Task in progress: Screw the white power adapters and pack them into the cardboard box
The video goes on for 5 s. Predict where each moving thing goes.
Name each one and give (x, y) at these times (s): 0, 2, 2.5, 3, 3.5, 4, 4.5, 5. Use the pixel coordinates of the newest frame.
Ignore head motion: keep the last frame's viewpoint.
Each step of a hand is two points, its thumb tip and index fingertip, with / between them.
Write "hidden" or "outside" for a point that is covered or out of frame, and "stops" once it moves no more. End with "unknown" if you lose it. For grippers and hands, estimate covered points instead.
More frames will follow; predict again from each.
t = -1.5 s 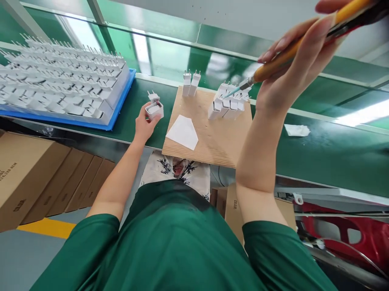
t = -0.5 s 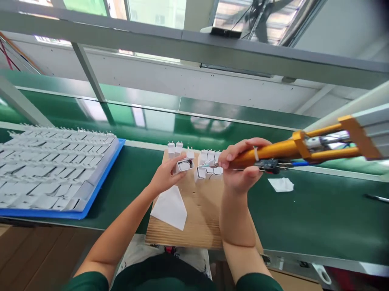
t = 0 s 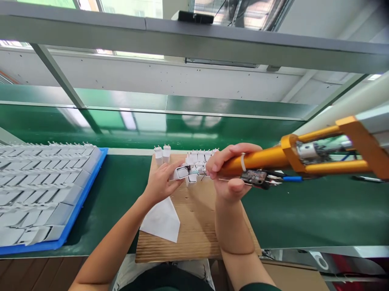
gold pen-shaped dispenser tool: (267, 159) (267, 164) (269, 165) (277, 175) (273, 175) stops
white power adapter: (183, 172) (184, 181) (185, 179) (194, 185) stops
left hand: (181, 178)/(183, 161) (182, 185)/(186, 167) (184, 185)/(185, 169) (197, 193)/(194, 176) (201, 195)/(197, 175) stops
right hand: (232, 185)/(237, 151) (243, 196)/(240, 156) (241, 201)/(237, 155) (271, 226)/(244, 167) (285, 223)/(243, 169) (281, 217)/(241, 171) (292, 227)/(241, 171) (294, 227)/(241, 171)

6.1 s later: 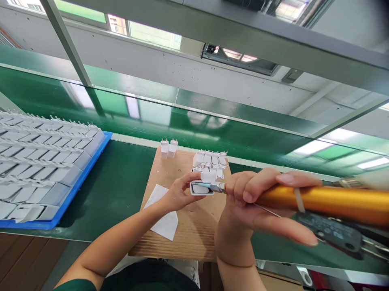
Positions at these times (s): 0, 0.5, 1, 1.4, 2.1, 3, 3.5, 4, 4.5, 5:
gold pen-shaped dispenser tool: (332, 201) (332, 201) (327, 197) (319, 187) (315, 185) (314, 185) (315, 185) (313, 183) (311, 183) (310, 182)
white power adapter: (202, 187) (202, 187) (196, 185) (172, 182) (174, 174) (171, 179) stops
left hand: (206, 197)/(205, 177) (206, 197)/(204, 177) (194, 194)/(197, 178) (174, 189)/(180, 177) (176, 175)/(181, 165) (175, 178)/(179, 170) (177, 183)/(179, 176) (173, 176)/(178, 176) (176, 176)/(178, 175) (178, 176)/(178, 171)
right hand: (350, 265)/(282, 186) (343, 254)/(283, 185) (316, 246)/(282, 182) (294, 223)/(279, 175) (293, 219)/(278, 172) (288, 216)/(277, 172) (286, 214)/(276, 171) (291, 211)/(277, 170) (289, 209)/(277, 169) (287, 209)/(276, 169)

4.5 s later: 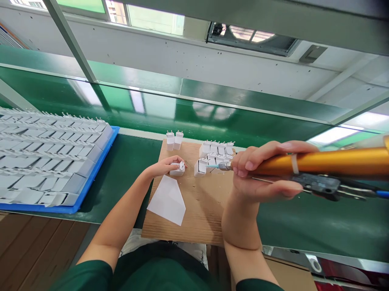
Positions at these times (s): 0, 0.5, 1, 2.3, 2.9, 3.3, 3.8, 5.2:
gold pen-shaped dispenser tool: (325, 163) (324, 162) (324, 161) (335, 161) (331, 158) (323, 156) (325, 158) (331, 162)
white power adapter: (177, 168) (179, 168) (183, 166) (187, 140) stops
left hand: (183, 167)/(184, 166) (185, 166)/(184, 162) (184, 171)/(186, 165) (196, 173)/(196, 153) (197, 181)/(202, 165) (195, 170)/(198, 163) (198, 184)/(197, 162) (196, 171)/(197, 155)
right hand: (298, 191)/(287, 152) (296, 190)/(287, 151) (293, 190)/(287, 150) (281, 186)/(285, 151) (283, 181)/(285, 149) (285, 181)/(283, 147) (289, 183)/(285, 148) (293, 191)/(287, 153)

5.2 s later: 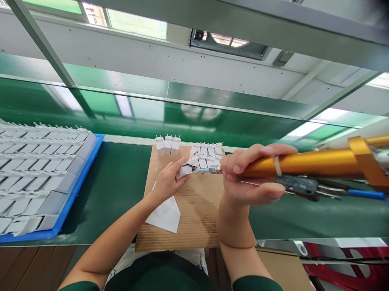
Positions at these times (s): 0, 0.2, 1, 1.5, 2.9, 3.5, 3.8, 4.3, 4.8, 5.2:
gold pen-shaped dispenser tool: (306, 164) (305, 164) (305, 165) (305, 164) (319, 177) (322, 178) stops
white power adapter: (187, 168) (187, 171) (190, 172) (190, 172) (198, 177) stops
left hand: (187, 175)/(187, 159) (187, 177)/(188, 159) (189, 179)/(191, 159) (189, 179)/(190, 159) (202, 186)/(197, 162) stops
right hand: (276, 194)/(268, 156) (276, 195)/(268, 155) (275, 195)/(266, 155) (272, 195)/(267, 155) (292, 221)/(274, 166) (291, 224)/(275, 169) (299, 220)/(274, 168) (291, 223)/(274, 168) (294, 222)/(274, 169) (292, 218)/(274, 167)

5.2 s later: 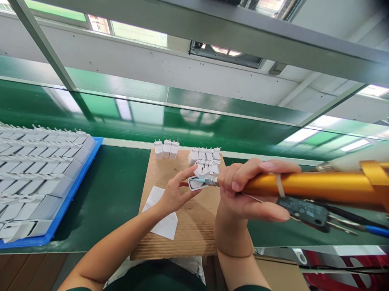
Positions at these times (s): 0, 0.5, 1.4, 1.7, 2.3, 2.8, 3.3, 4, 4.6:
gold pen-shaped dispenser tool: (311, 186) (309, 184) (307, 181) (306, 181) (307, 180) (303, 178) stops
white power adapter: (197, 182) (197, 182) (178, 179) (179, 182) (182, 183) (181, 184) stops
left hand: (200, 190)/(197, 166) (199, 191)/(196, 167) (182, 180)/(184, 172) (183, 184)/(183, 177) (182, 187)/(188, 180) (181, 186)/(187, 179) (182, 186)/(190, 177) (186, 194)/(189, 184) (187, 194)/(188, 186)
right hand: (284, 225)/(268, 174) (285, 230)/(268, 172) (282, 223)/(267, 169) (280, 222)/(266, 169) (280, 220)/(266, 169) (279, 217)/(265, 167) (277, 213)/(265, 167) (278, 211)/(265, 166) (274, 204)/(264, 164)

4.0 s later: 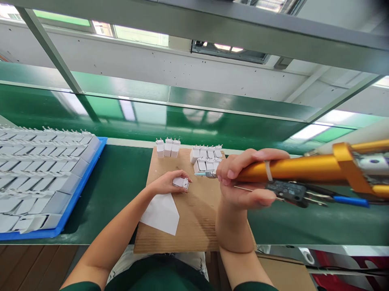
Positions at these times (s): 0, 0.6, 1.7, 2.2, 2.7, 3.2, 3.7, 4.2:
white power adapter: (181, 184) (181, 184) (181, 185) (181, 185) (181, 185) (181, 185) (182, 185) (181, 172)
left hand: (188, 191)/(190, 182) (188, 191)/(189, 183) (186, 193)/(190, 184) (183, 183)/(190, 183) (185, 183)/(187, 179) (185, 183)/(187, 178) (186, 180)/(186, 177) (181, 171)/(181, 171)
right hand: (271, 203)/(260, 160) (267, 196)/(259, 158) (264, 196)/(259, 157) (265, 193)/(260, 158) (261, 190)/(258, 155) stops

